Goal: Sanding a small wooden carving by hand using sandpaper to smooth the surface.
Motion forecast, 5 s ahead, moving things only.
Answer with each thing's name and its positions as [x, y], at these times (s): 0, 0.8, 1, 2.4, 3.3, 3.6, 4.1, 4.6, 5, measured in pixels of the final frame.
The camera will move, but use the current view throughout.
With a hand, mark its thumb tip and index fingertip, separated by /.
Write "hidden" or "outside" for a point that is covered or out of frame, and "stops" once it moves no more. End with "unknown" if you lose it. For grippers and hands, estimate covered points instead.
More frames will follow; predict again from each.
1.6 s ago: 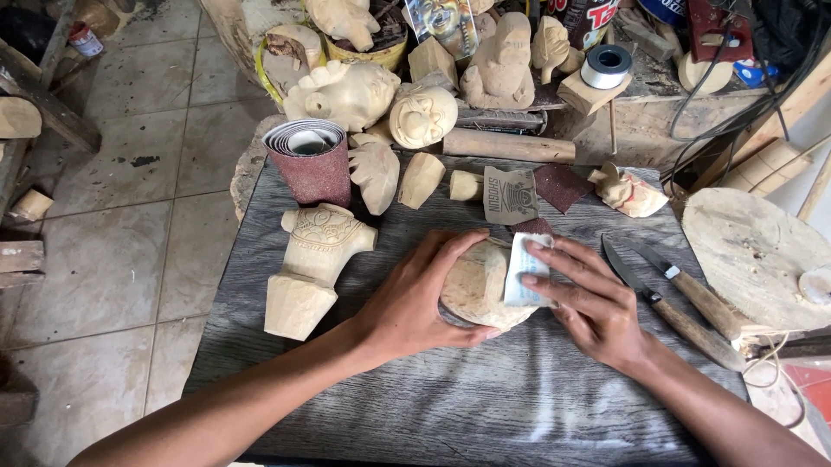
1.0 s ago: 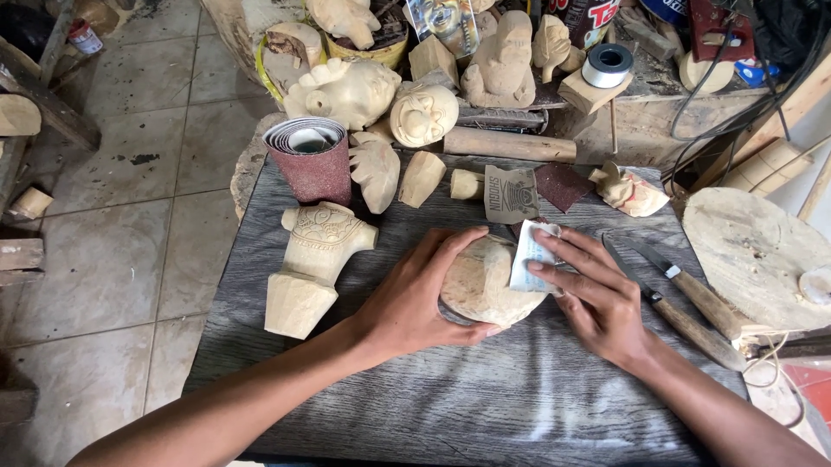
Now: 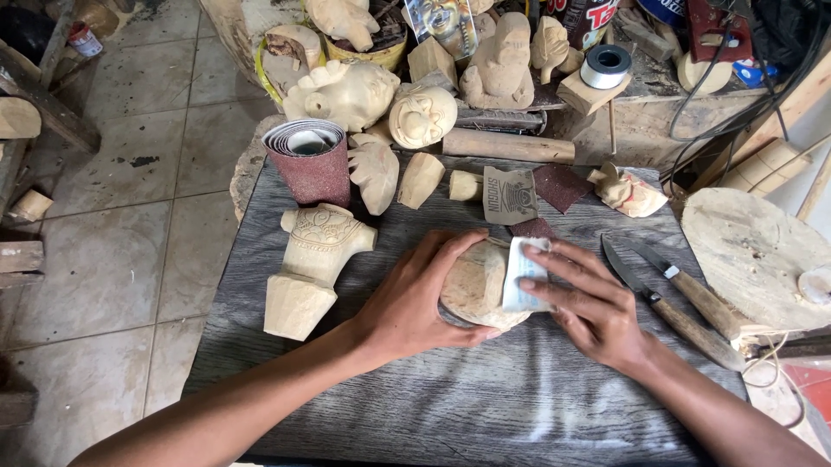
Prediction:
pale blue-backed sandpaper piece: [525, 274] [521, 281] [520, 279] [527, 269] [528, 270] [531, 270] [530, 260] [529, 261] [527, 255]
left hand: [485, 339]/[481, 229] [485, 340]/[481, 231] [486, 341]/[482, 229] [486, 342]/[481, 233] [480, 322]/[469, 226] stops
right hand: [545, 298]/[520, 288] [542, 307]/[517, 296] [542, 305]/[517, 294] [543, 294]/[523, 279] [547, 298]/[526, 283] [551, 294]/[529, 281] [549, 284]/[526, 272] [534, 290]/[517, 271] [549, 285]/[526, 269]

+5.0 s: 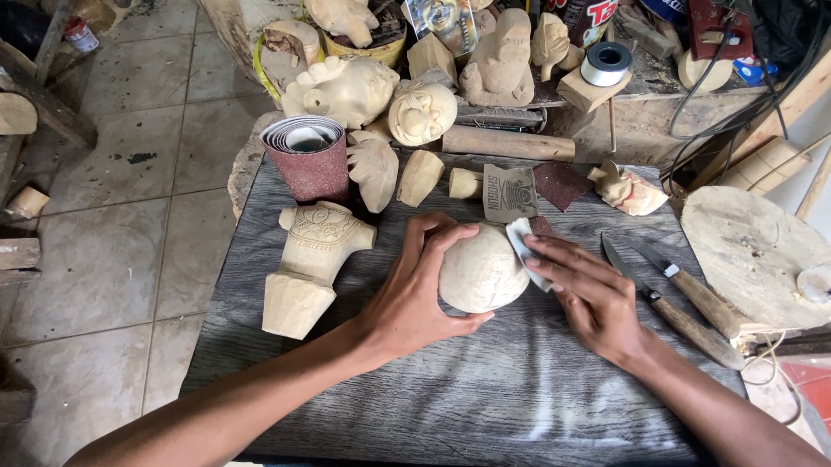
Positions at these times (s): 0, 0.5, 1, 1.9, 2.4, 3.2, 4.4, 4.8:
rounded wooden head carving: [483, 269] [491, 278] [492, 278] [492, 283] [497, 286] [495, 288] [487, 281] [486, 281]
left hand: [481, 320]/[472, 225] [473, 324]/[487, 243] [467, 324]/[496, 249] [487, 333]/[497, 242] [485, 336]/[496, 248] [474, 336]/[501, 255] [489, 330]/[489, 237] [489, 330]/[487, 238]
right hand: [550, 283]/[526, 267] [557, 274]/[530, 263] [557, 279]/[532, 265] [556, 289]/[531, 274] [559, 275]/[533, 261] [557, 277]/[530, 266] [553, 289]/[529, 275] [538, 301]/[522, 279]

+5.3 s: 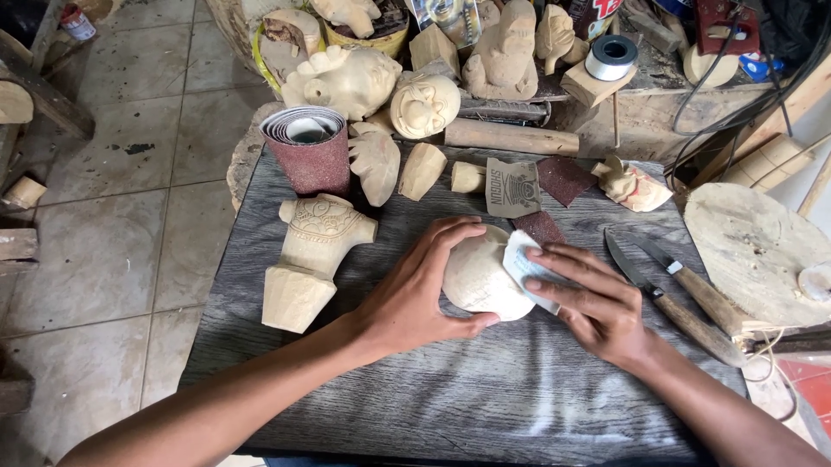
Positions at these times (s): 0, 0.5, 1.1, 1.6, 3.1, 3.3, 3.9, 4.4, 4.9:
right hand: [546, 302]/[526, 288] [546, 298]/[525, 288] [550, 290]/[529, 275] [552, 288]/[531, 273] [550, 280]/[531, 267] [548, 291]/[528, 279] [551, 291]/[531, 278] [525, 315]/[524, 284] [537, 285]/[524, 264]

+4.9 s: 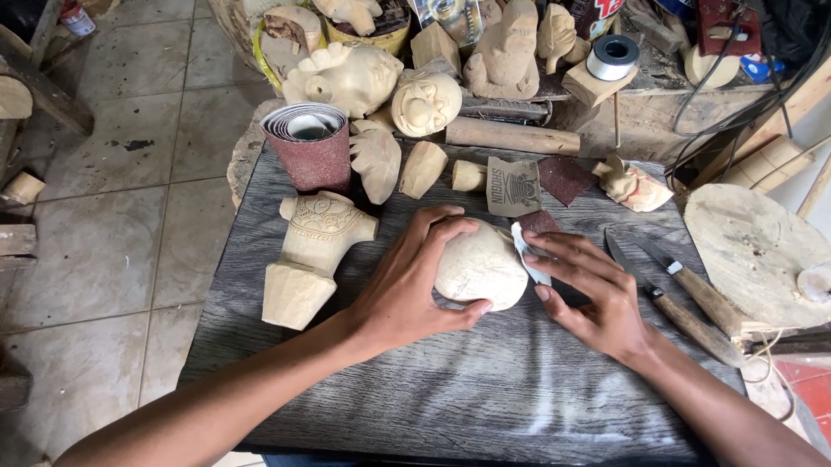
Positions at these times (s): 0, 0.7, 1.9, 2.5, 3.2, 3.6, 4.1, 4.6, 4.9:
pale blue-backed sandpaper piece: [528, 256] [530, 250] [528, 246] [524, 263] [523, 255] [515, 278] [530, 253] [515, 274] [520, 264]
left hand: [484, 312]/[475, 222] [480, 307]/[478, 224] [476, 309]/[482, 230] [480, 302]/[481, 219] [475, 308]/[488, 216] [466, 306]/[492, 219] [471, 308]/[482, 217] stops
right hand: [537, 283]/[525, 262] [538, 278]/[526, 255] [541, 277]/[530, 250] [539, 297]/[524, 274] [543, 288]/[524, 270] [531, 309]/[517, 298] [539, 282]/[528, 261] [537, 305]/[520, 292] [535, 293]/[522, 275]

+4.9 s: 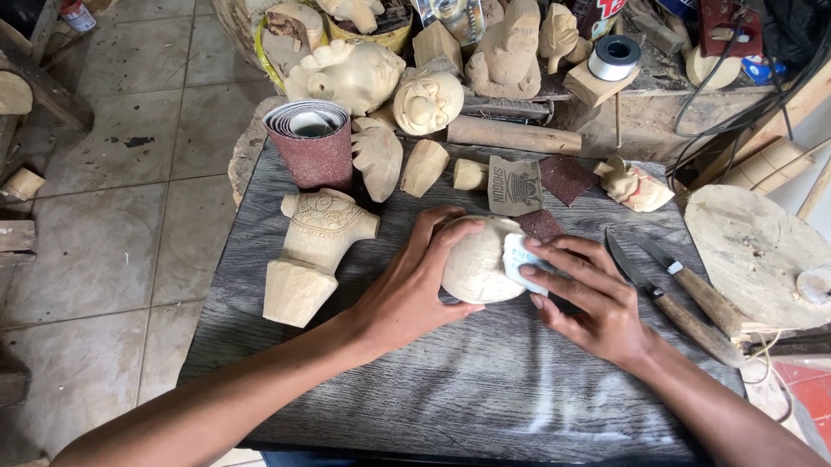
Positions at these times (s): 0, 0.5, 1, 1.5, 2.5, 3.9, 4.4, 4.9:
left hand: [473, 309]/[483, 214] [466, 312]/[477, 221] [478, 313]/[469, 213] [483, 319]/[467, 215] stops
right hand: [537, 292]/[524, 274] [540, 289]/[528, 271] [532, 300]/[525, 273] [546, 307]/[527, 293] [552, 290]/[537, 283] [557, 280]/[538, 274] [559, 288]/[541, 282] [536, 306]/[537, 272]

